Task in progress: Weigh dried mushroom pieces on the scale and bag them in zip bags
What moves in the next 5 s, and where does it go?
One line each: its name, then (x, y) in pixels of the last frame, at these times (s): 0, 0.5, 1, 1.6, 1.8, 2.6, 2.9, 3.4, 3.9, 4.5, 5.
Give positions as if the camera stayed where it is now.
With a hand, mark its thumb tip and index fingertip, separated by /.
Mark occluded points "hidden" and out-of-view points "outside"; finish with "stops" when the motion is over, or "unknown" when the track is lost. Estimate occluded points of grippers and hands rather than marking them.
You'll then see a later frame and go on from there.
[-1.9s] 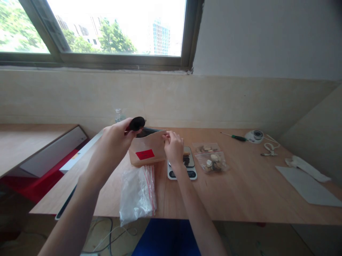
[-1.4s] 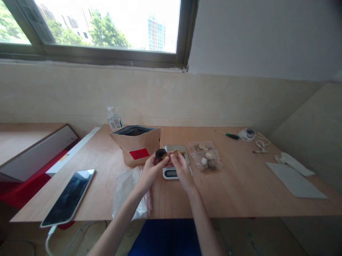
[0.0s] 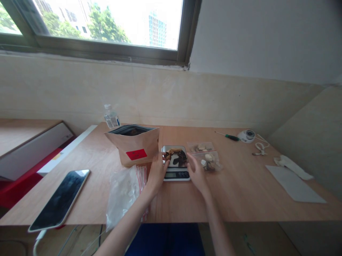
brown paper pouch with red label: (136, 146) (136, 146) (134, 158) (135, 145) stops
clear zip bag: hidden hidden hidden hidden hidden (132, 185) (149, 182) (160, 182) (166, 179) (156, 181) (159, 180)
handful of dried mushroom pieces: (171, 155) (171, 155) (171, 155) (171, 155) (171, 155) (171, 155) (171, 155) (171, 155) (174, 157) (156, 183) (160, 181)
left hand: (168, 160)/(167, 156) (122, 124)/(106, 116) (122, 153)/(122, 154) (124, 157)/(121, 148) (124, 184)/(127, 177) (138, 189)/(138, 188) (138, 174)/(137, 176) (153, 165)/(152, 172) (157, 163)/(157, 169) (146, 166)/(146, 174) (150, 163)/(150, 169)
right hand: (189, 163)/(186, 153) (187, 158)/(182, 151) (129, 178)/(122, 170) (137, 194)/(142, 181) (141, 191)/(140, 185) (144, 185)/(148, 181) (172, 172)/(172, 171) (182, 162)/(180, 157) (175, 156)/(172, 161) (164, 161)/(164, 152) (167, 150)/(168, 148)

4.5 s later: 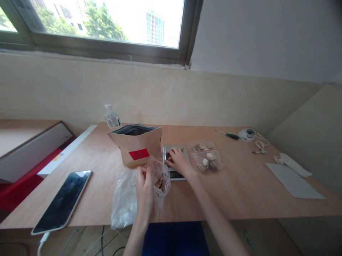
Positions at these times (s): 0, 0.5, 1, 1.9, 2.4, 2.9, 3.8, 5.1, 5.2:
clear zip bag: (160, 181) (163, 179) (160, 176) (160, 174) (166, 177) (169, 188) (169, 196) (168, 196) (169, 192)
handful of dried mushroom pieces: (159, 183) (163, 180) (158, 173) (160, 173) (167, 179) (170, 191) (167, 200) (167, 200) (169, 198)
left hand: (149, 166)/(150, 174) (153, 163)/(153, 169) (146, 164)/(148, 169) (146, 166)/(149, 172) (150, 168)/(147, 166) (151, 170)/(154, 173) (147, 177)/(150, 182) (144, 176)/(149, 180) (143, 175)/(149, 179)
right hand: (166, 160)/(165, 152) (170, 149)/(170, 148) (177, 147)/(176, 143) (161, 189)/(170, 160) (182, 174)/(175, 168) (185, 183)/(177, 177) (198, 191)/(189, 178) (198, 187)/(194, 182) (197, 186)/(194, 174)

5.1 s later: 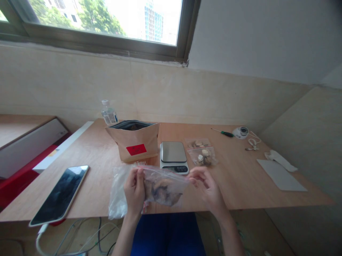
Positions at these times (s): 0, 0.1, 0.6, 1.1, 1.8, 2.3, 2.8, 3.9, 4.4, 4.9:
clear zip bag: (165, 188) (165, 185) (170, 188) (173, 189) (156, 186) (162, 191) (159, 185) (175, 186) (178, 185) (180, 187)
handful of dried mushroom pieces: (163, 192) (165, 190) (172, 192) (173, 194) (153, 190) (159, 194) (159, 190) (175, 189) (177, 188) (181, 190)
left hand: (141, 170)/(146, 174) (141, 169)/(146, 173) (150, 171)/(150, 173) (149, 171)/(149, 172) (144, 160)/(145, 162) (146, 158)/(149, 159) (139, 160)/(141, 164) (183, 180)/(185, 182) (177, 175)/(177, 177) (184, 180)/(182, 175)
right hand: (192, 179)/(189, 176) (192, 179)/(189, 168) (194, 173)/(190, 171) (196, 177)/(191, 174) (178, 201)/(174, 204) (190, 190)/(183, 202) (185, 185)/(182, 184) (189, 180)/(191, 171) (187, 179)/(186, 175) (186, 179)/(189, 170)

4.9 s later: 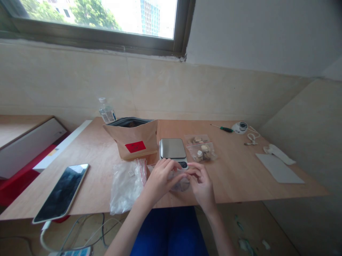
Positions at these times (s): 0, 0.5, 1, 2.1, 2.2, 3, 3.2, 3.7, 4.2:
handful of dried mushroom pieces: (180, 185) (180, 186) (176, 183) (181, 185) (181, 184) (176, 181) (175, 182) (174, 182) (172, 182)
left hand: (183, 175)/(181, 170) (183, 170)/(181, 174) (163, 163)/(165, 161) (160, 171)/(161, 172) (160, 171)/(161, 173) (154, 173)/(154, 172) (153, 172)/(153, 173) (155, 174)/(156, 174) (159, 176)/(160, 176)
right hand: (185, 174)/(188, 166) (185, 174)/(186, 164) (186, 174)/(188, 164) (201, 172)/(197, 170) (201, 171)/(199, 170) (199, 174)/(197, 174) (197, 174)/(194, 173) (192, 176)/(193, 175) (187, 177)/(187, 176)

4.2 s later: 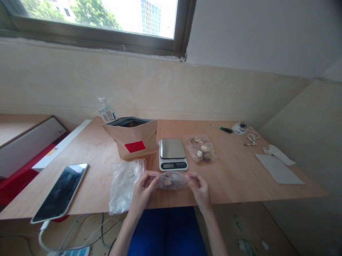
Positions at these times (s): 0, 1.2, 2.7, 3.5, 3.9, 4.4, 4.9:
brown paper pouch with red label: (133, 138) (133, 138) (133, 138) (138, 144) (148, 154) (146, 154) (145, 151)
clear zip bag: (172, 181) (171, 182) (193, 176) (213, 158) (208, 159) stops
handful of dried mushroom pieces: (171, 183) (172, 183) (196, 181) (204, 168) (208, 161) stops
left hand: (159, 176)/(159, 176) (165, 179)/(166, 179) (157, 160)/(162, 161) (134, 133)/(131, 133) (143, 152)/(145, 148) (149, 159)/(152, 155) (149, 153)/(152, 149)
right hand: (187, 177)/(186, 176) (183, 178)/(181, 167) (208, 165)/(203, 168) (198, 154)/(199, 145) (142, 170)/(143, 174) unknown

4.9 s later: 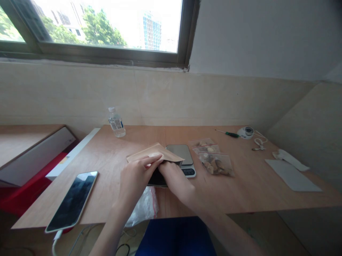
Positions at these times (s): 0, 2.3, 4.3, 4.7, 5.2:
left hand: (159, 160)/(161, 156) (157, 154)/(157, 150) (155, 161)/(157, 157) (153, 158)/(155, 154) (148, 151)/(147, 149)

